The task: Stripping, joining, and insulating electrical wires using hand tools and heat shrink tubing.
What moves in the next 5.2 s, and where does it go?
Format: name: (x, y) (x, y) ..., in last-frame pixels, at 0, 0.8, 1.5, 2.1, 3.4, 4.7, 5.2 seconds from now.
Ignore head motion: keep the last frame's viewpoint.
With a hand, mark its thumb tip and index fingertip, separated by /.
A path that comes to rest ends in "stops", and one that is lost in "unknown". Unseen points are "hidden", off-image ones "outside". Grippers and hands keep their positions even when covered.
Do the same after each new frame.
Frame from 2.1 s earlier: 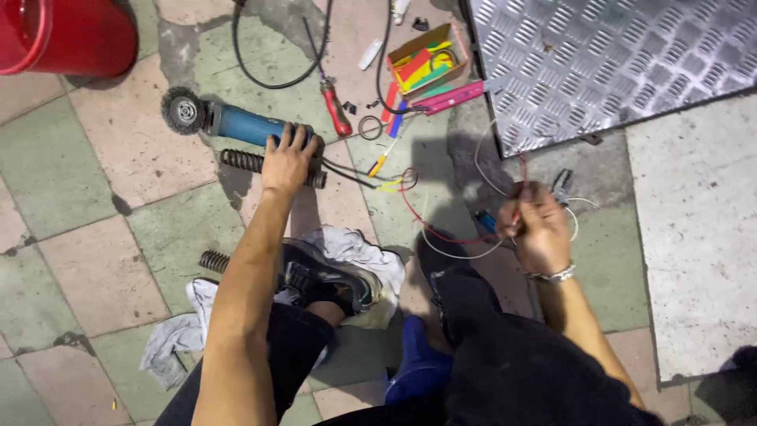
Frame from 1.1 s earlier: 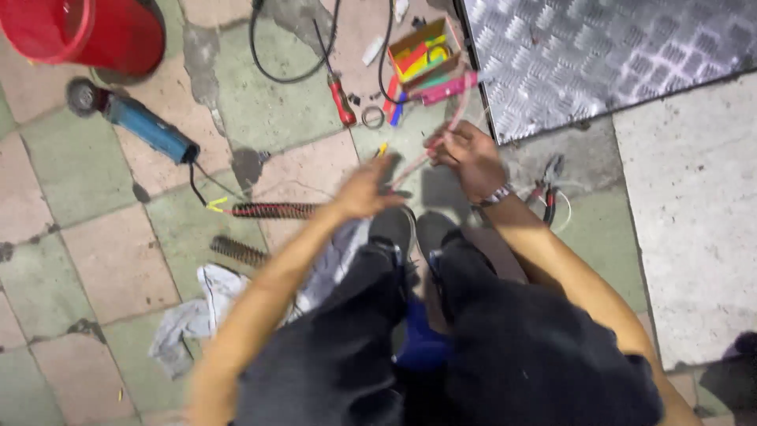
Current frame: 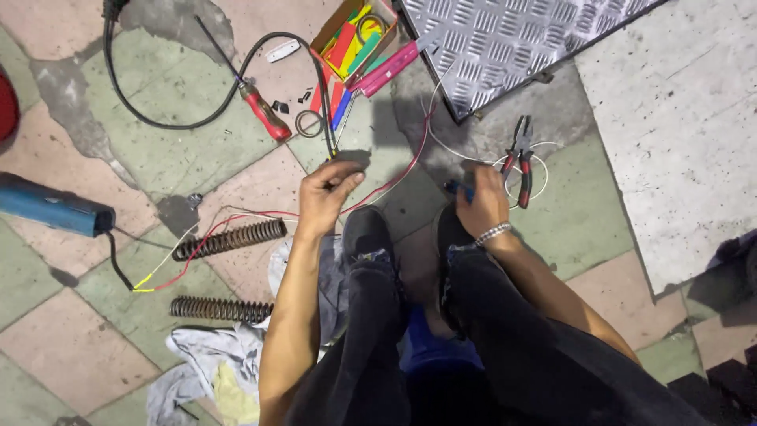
red and black pliers: (520, 154) (539, 150) (522, 159) (436, 177) (409, 190) (408, 180) (403, 184)
left hand: (364, 177)/(360, 167) (368, 166)/(366, 166) (372, 168)/(368, 164) (390, 175)/(386, 162) (391, 192)/(382, 183) (378, 179)/(378, 173) (378, 180)/(380, 176)
right hand: (460, 190)/(467, 167) (534, 170)/(543, 159) (502, 163)/(506, 159) (423, 194)/(437, 205) (417, 206)/(422, 197) (417, 203)/(425, 200) (408, 202)/(415, 204)

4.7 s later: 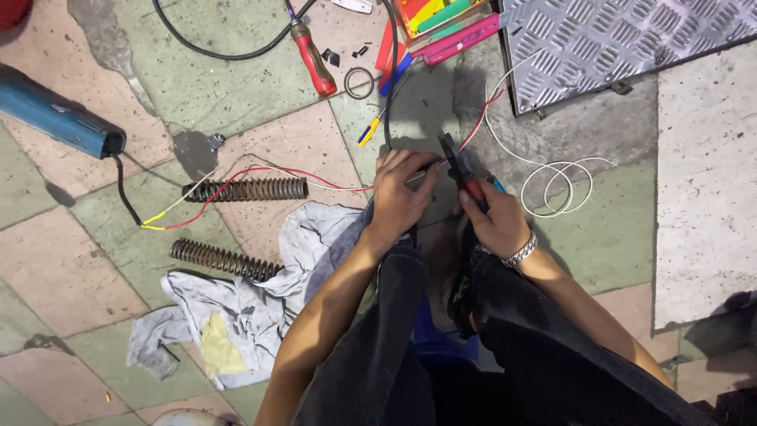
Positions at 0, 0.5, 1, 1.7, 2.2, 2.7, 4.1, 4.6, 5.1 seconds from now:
red and black pliers: (459, 169) (457, 173) (456, 173) (458, 175) (457, 181) (455, 179) (454, 178) (487, 162) (475, 128)
left hand: (436, 163)/(439, 157) (437, 164)/(440, 161) (434, 163)/(437, 159) (439, 163)/(440, 163) (440, 166)/(440, 171) (442, 166)/(442, 171) (438, 168)/(441, 172) (424, 165)/(419, 138) (420, 166)/(420, 164)
right hand: (462, 195)/(469, 194) (457, 194)/(462, 197) (460, 196)/(465, 200) (456, 196)/(470, 195) (451, 198)/(463, 195) (445, 201)/(464, 215) (446, 201)/(451, 215) (451, 175)/(466, 200) (437, 163)/(443, 155)

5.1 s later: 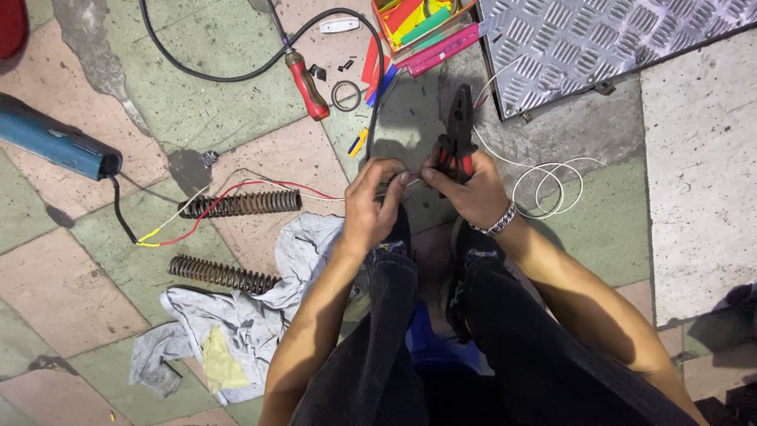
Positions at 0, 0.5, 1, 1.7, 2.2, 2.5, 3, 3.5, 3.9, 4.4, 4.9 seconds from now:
red and black pliers: (459, 136) (466, 134) (454, 167) (448, 174) (440, 173) (438, 174) (437, 174) (435, 172) (413, 160) (409, 162) (431, 155)
left hand: (406, 175)/(405, 173) (420, 183)/(414, 180) (414, 164)/(398, 150) (422, 162)/(409, 147) (424, 167)/(418, 154) (423, 170)/(419, 154) (422, 168)/(416, 154) (417, 165)/(413, 152) (392, 166)/(385, 151) (388, 168)/(386, 151) (438, 159)/(413, 151)
right hand: (424, 171)/(429, 163) (426, 175)/(437, 162) (442, 175)/(453, 204) (442, 198)/(460, 215) (438, 193)/(452, 211) (437, 194)/(451, 213) (435, 198)/(452, 202) (437, 190)/(444, 183) (430, 159)/(419, 127) (430, 166)/(420, 129) (433, 175)/(437, 177)

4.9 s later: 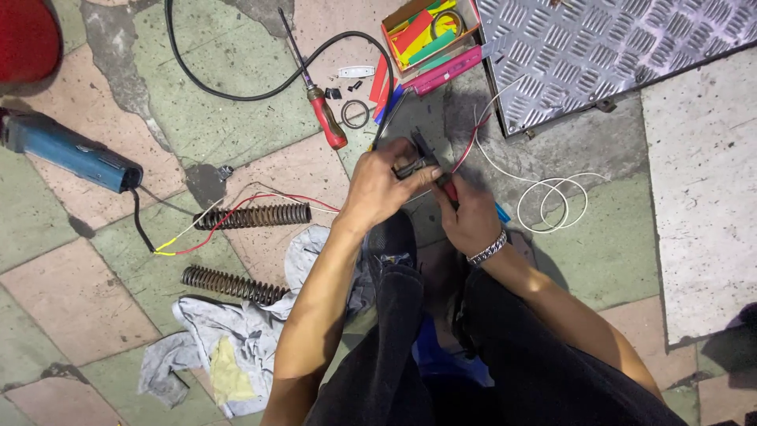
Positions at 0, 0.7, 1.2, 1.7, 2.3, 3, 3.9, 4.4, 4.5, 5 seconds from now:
white wire lead: (325, 211) (325, 211) (325, 211) (325, 211) (354, 211) (360, 210) (366, 204) (368, 206) (370, 207) (365, 214)
red and black pliers: (434, 168) (446, 143) (540, 127) (541, 127) (508, 137) (527, 143) (529, 138) (477, 181) (476, 183) (466, 196)
coiled white wire: (551, 204) (551, 204) (551, 204) (551, 204) (568, 198) (564, 203) stops
left hand: (440, 172)/(416, 165) (438, 156)/(414, 167) (425, 162)/(424, 163) (415, 180)/(412, 161) (430, 186)/(435, 176) (436, 195)/(438, 189) (460, 196)/(450, 189) (463, 193)/(460, 183) (448, 187)/(447, 181) (450, 188)/(450, 187)
right hand: (436, 187)/(440, 189) (438, 164)/(445, 179) (532, 139)/(530, 152) (525, 148)/(538, 146) (499, 164)/(513, 151) (507, 162)/(521, 157) (490, 163)/(511, 154) (465, 219)/(475, 205) (471, 207)/(475, 204) (465, 214)/(472, 227)

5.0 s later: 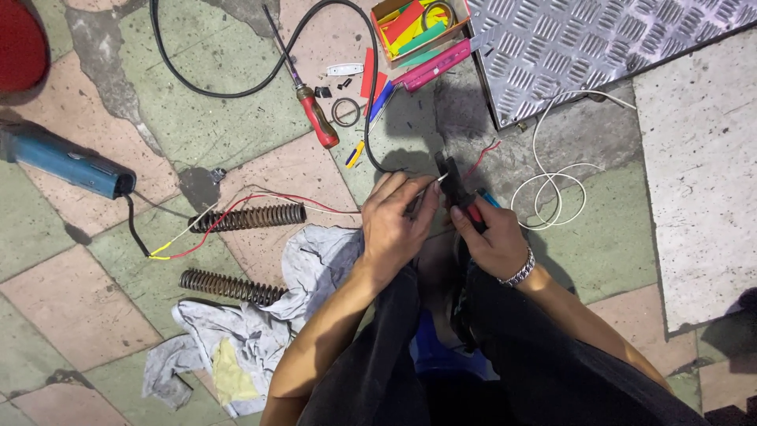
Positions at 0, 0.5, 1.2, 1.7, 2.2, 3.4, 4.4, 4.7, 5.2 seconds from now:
white wire lead: (355, 213) (353, 215) (351, 213) (351, 214) (352, 213) (340, 217) (360, 222) (366, 219) (342, 211)
red and black pliers: (457, 192) (452, 193) (450, 192) (448, 191) (447, 193) (442, 189) (503, 110) (525, 107) (525, 107)
left hand: (438, 184)/(437, 184) (432, 182)/(434, 184) (429, 186)/(434, 185) (428, 185)/(433, 183) (427, 184)/(430, 186) (425, 183)/(425, 198) (445, 177)/(437, 192) (460, 177)/(459, 163) (435, 198)/(434, 202)
right hand: (456, 209)/(463, 222) (452, 210)/(461, 214) (449, 208)/(455, 195) (445, 208)/(451, 194) (444, 209)/(451, 193) (439, 200)/(444, 173) (488, 134)/(497, 144) (482, 149)/(484, 146) (424, 220)/(429, 216)

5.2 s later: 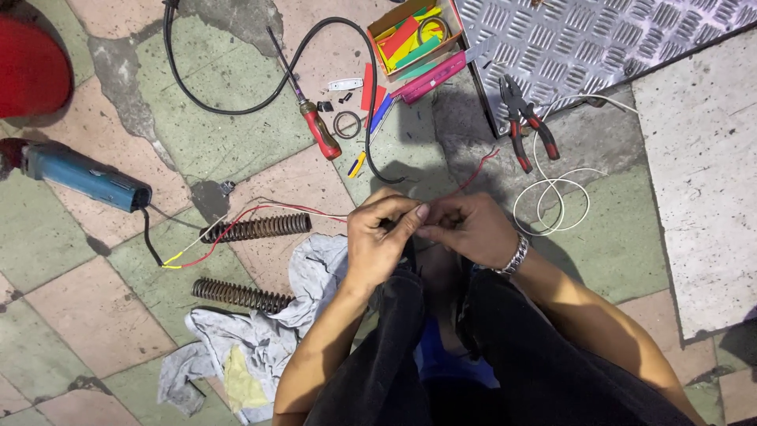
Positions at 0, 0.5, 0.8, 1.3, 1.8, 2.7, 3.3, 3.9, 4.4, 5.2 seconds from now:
red wire: (331, 217) (331, 217) (331, 217) (331, 217) (331, 217) (331, 217) (359, 224) outside hidden hidden
white wire lead: (339, 220) (386, 257) (406, 239) (324, 178) (384, 190) (424, 206) (387, 176) (400, 226) outside outside
blue heat shrink tube: (381, 112) (381, 112) (381, 112) (381, 112) (386, 103) (390, 172) (414, 223) (457, 310) outside outside
left hand: (427, 206)/(426, 210) (402, 238)/(393, 221) (420, 229)/(415, 229) (411, 167)/(405, 174) (381, 120)/(379, 117) (407, 184)/(403, 155) (442, 188)/(441, 180) (511, 280)/(506, 266) outside unknown
right hand: (420, 227)/(425, 224) (409, 237)/(405, 242) (413, 240)/(407, 247) (420, 245)/(432, 244) (461, 209)/(455, 208) (475, 184)/(477, 180) (545, 135)/(540, 140) (616, 165)/(609, 150) outside outside

